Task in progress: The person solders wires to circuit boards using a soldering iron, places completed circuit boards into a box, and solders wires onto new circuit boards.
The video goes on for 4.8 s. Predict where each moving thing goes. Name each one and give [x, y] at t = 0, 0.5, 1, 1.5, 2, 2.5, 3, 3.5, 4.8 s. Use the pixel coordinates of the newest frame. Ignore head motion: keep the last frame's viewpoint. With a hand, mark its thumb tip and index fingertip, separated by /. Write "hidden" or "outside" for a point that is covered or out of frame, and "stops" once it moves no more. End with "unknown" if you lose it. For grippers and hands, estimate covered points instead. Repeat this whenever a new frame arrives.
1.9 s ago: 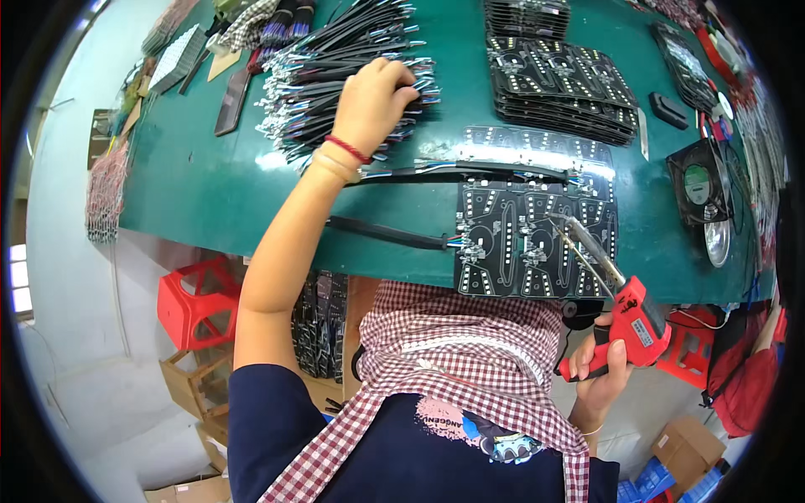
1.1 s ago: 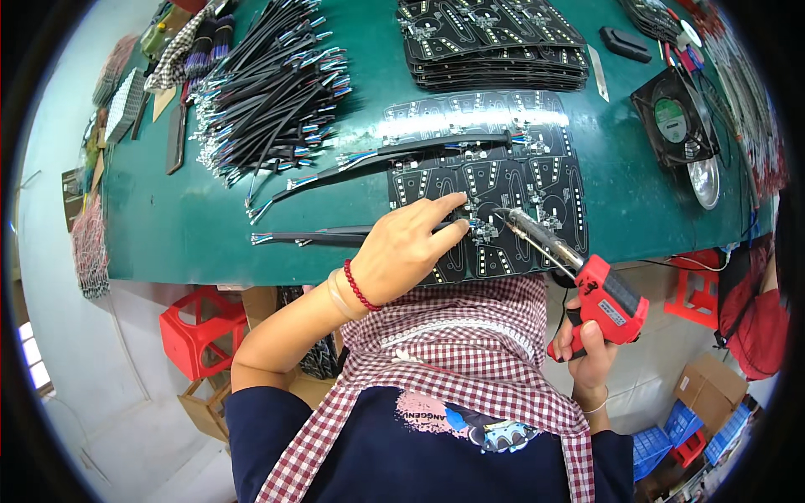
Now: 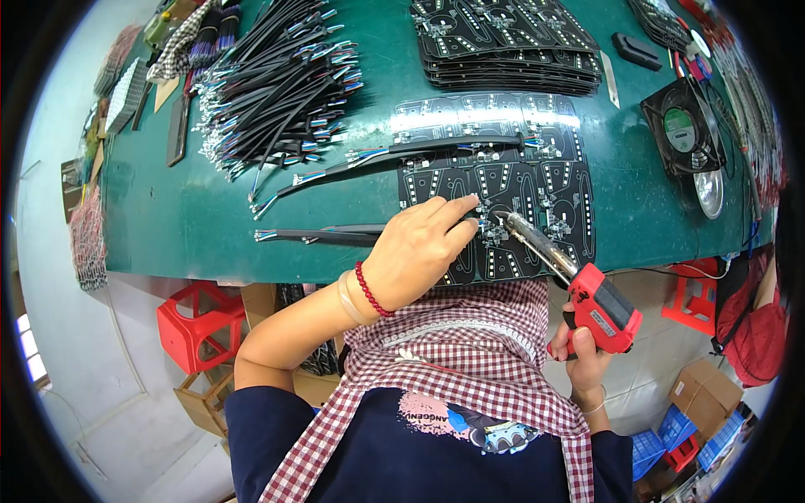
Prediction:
red soldering gun: [592, 299] [585, 299] [588, 302] [586, 302] [594, 301] [592, 296] [606, 287] [622, 243] [613, 256]
black sleeved cable: [390, 229] [390, 229] [391, 228] [391, 225] [391, 225] [392, 228] [392, 228] [401, 216] hidden
left hand: [450, 238]/[470, 225] [454, 243]/[467, 226] [455, 244]/[467, 226] [453, 241]/[467, 228] [451, 239]/[471, 226] [450, 242]/[471, 228] [454, 245]/[469, 232] [488, 252]/[482, 221] [432, 261]/[447, 207]
right hand: [577, 328]/[566, 307] [568, 329]/[562, 314] [571, 332]/[565, 311] [568, 333]/[562, 315] [577, 332]/[569, 310] [578, 327]/[570, 319] [593, 325]/[584, 307] [618, 273]/[604, 277] [598, 287]/[576, 279]

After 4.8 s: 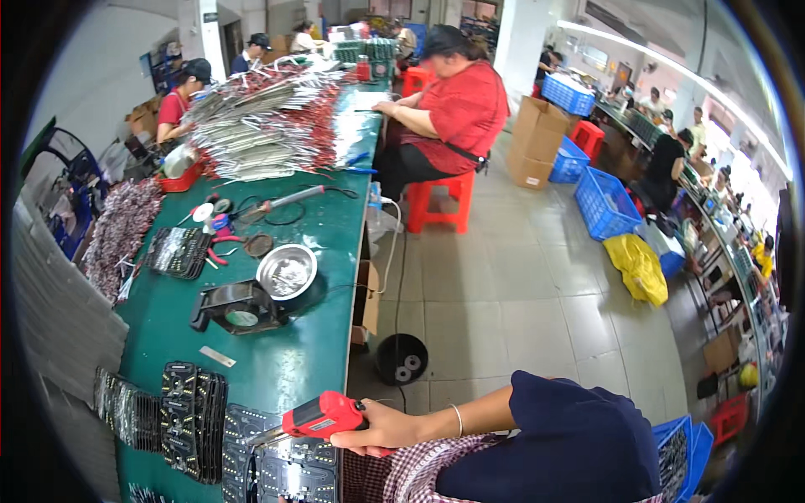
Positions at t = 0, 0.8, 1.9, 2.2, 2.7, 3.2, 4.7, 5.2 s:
red soldering gun: [317, 419] [318, 414] [355, 419] [359, 418] [361, 419] [341, 407] [371, 385] [378, 394]
left hand: outside outside/[293, 502] outside/[303, 500] outside/[304, 499] outside/[304, 500] outside/[305, 500] [315, 480]/[300, 462] [314, 479]/[300, 462]
right hand: [332, 441]/[338, 445] [330, 434]/[346, 444] [371, 434]/[372, 430] [380, 431]/[374, 430] [383, 435]/[374, 431] [358, 417]/[358, 421] [390, 403]/[379, 401] [395, 413]/[390, 411]

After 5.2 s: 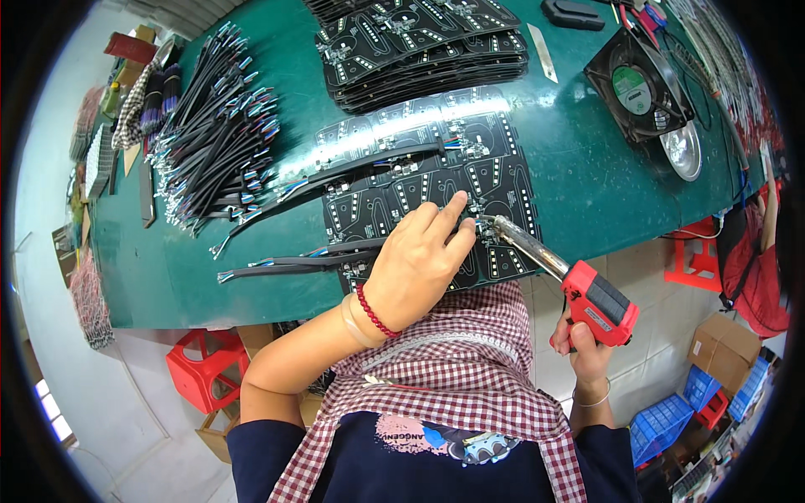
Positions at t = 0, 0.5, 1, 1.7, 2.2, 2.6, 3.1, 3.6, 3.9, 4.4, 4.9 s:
red soldering gun: [587, 296] [596, 297] [583, 301] [585, 303] [590, 305] [588, 302] [591, 296] [598, 285] [601, 282] [599, 279] [622, 273]
right hand: [571, 326]/[565, 310] [584, 328]/[575, 300] [567, 331]/[562, 304] [571, 335]/[564, 309] [576, 335]/[567, 307] [574, 333]/[566, 310] [583, 325]/[572, 305] [591, 318]/[578, 303] [593, 313]/[582, 301] [594, 310]/[582, 300] [622, 302]/[599, 287]

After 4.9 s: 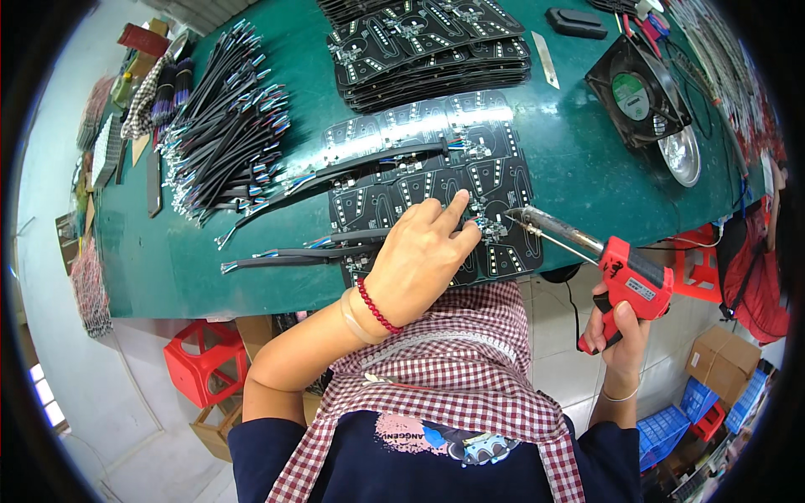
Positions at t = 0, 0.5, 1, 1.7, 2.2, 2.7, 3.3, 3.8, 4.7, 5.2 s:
red soldering gun: [621, 274] [641, 272] [664, 263] [671, 275] [671, 270] [674, 271] [681, 278] [689, 274] [695, 265] [671, 213]
black circuit board panel with cables: [436, 226] [436, 227] [435, 221] [445, 210] [443, 209] [428, 176] [437, 170] [447, 174] [101, 292] [322, 378]
black circuit board panel with cables: [423, 137] [423, 137] [423, 137] [423, 137] [423, 137] [420, 124] [424, 128] [435, 138] [90, 322] [323, 381]
black sleeved cable: [335, 251] [335, 251] [322, 284] [314, 248] [311, 259] hidden hidden hidden hidden hidden
black sleeved cable: [386, 233] [415, 233] [399, 258] [415, 216] [408, 219] [403, 173] [409, 167] [413, 170] hidden hidden
left hand: [446, 244]/[470, 225] [425, 290]/[439, 189] [442, 294]/[442, 250] [439, 246]/[452, 169] [437, 266]/[464, 168] [416, 184]/[414, 102] [428, 161]/[398, 108] [449, 149]/[426, 102] [89, 363]/[81, 342] [324, 383]/[324, 378]
right hand: [622, 302]/[599, 288] [641, 297]/[614, 282] [662, 287]/[634, 267] [669, 298]/[646, 275] [666, 293]/[642, 270] [667, 294]/[646, 269] [674, 300]/[653, 271] [680, 284]/[650, 277] [712, 270]/[677, 265] [692, 216]/[657, 208]

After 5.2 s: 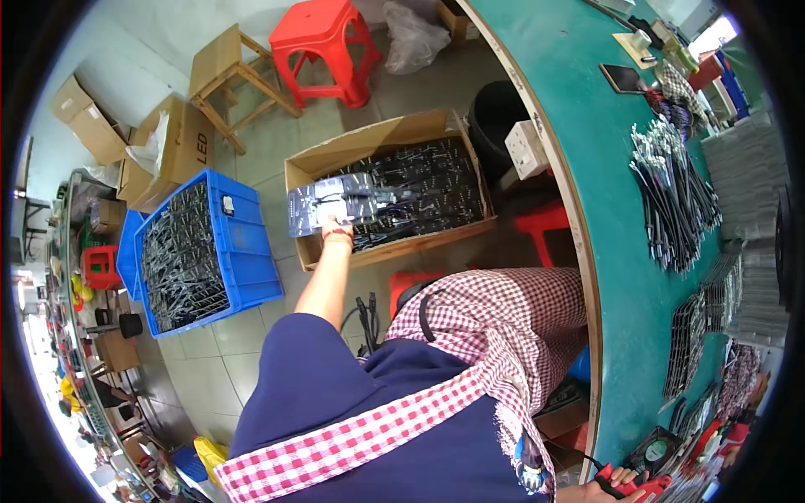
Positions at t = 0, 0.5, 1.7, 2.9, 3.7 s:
red soldering gun: [642, 487] [651, 472] [654, 475] outside outside
black circuit board panel with cables: [332, 204] [365, 215] [357, 219] hidden hidden
black circuit board panel with cables: [330, 206] [362, 218] hidden hidden hidden
black circuit board panel: [680, 346] [680, 346] [680, 346] [691, 342] [639, 365]
black circuit board panel: hidden hidden hidden [688, 346] [634, 369]
left hand: [328, 207]/[332, 206] [366, 243]/[368, 233] [387, 230]/[383, 207] [681, 360]/[683, 357] [612, 379]/[638, 384]
right hand: [646, 493]/[639, 481] [658, 479]/[652, 468] [655, 479]/[641, 463] outside outside

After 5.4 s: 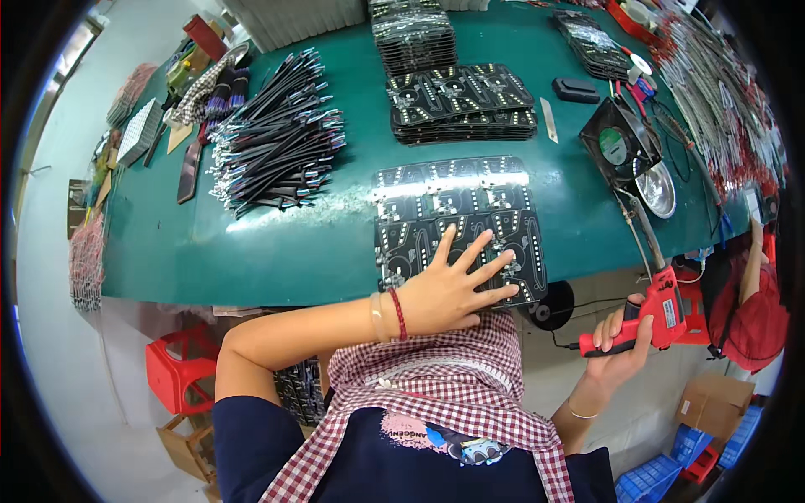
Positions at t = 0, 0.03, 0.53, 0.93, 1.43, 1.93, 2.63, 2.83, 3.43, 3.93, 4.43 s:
red soldering gun: [662, 301] [660, 299] [653, 290] [642, 261] [652, 254] [526, 259] [493, 268] stops
black sleeved cable: hidden hidden hidden [283, 132] [247, 70] [320, 218] [322, 222] [322, 223] [322, 221] stops
left hand: [475, 331]/[517, 287] [474, 324]/[516, 287] [342, 177]/[346, 157] [316, 134]/[313, 121] [232, 83]/[235, 64] [363, 223]/[379, 211] [363, 229]/[377, 214] [364, 229]/[376, 214] [365, 223]/[380, 211] [363, 222]/[380, 211] [366, 225]/[375, 216]
right hand: [654, 318]/[638, 295] [652, 315]/[635, 293] [647, 304]/[630, 284] [636, 279]/[613, 257] [648, 274]/[624, 253] [517, 285]/[507, 277] [475, 293]/[477, 293] [479, 294]/[480, 302] [480, 295]/[482, 288] [479, 295]/[477, 302] [482, 295]/[482, 289]

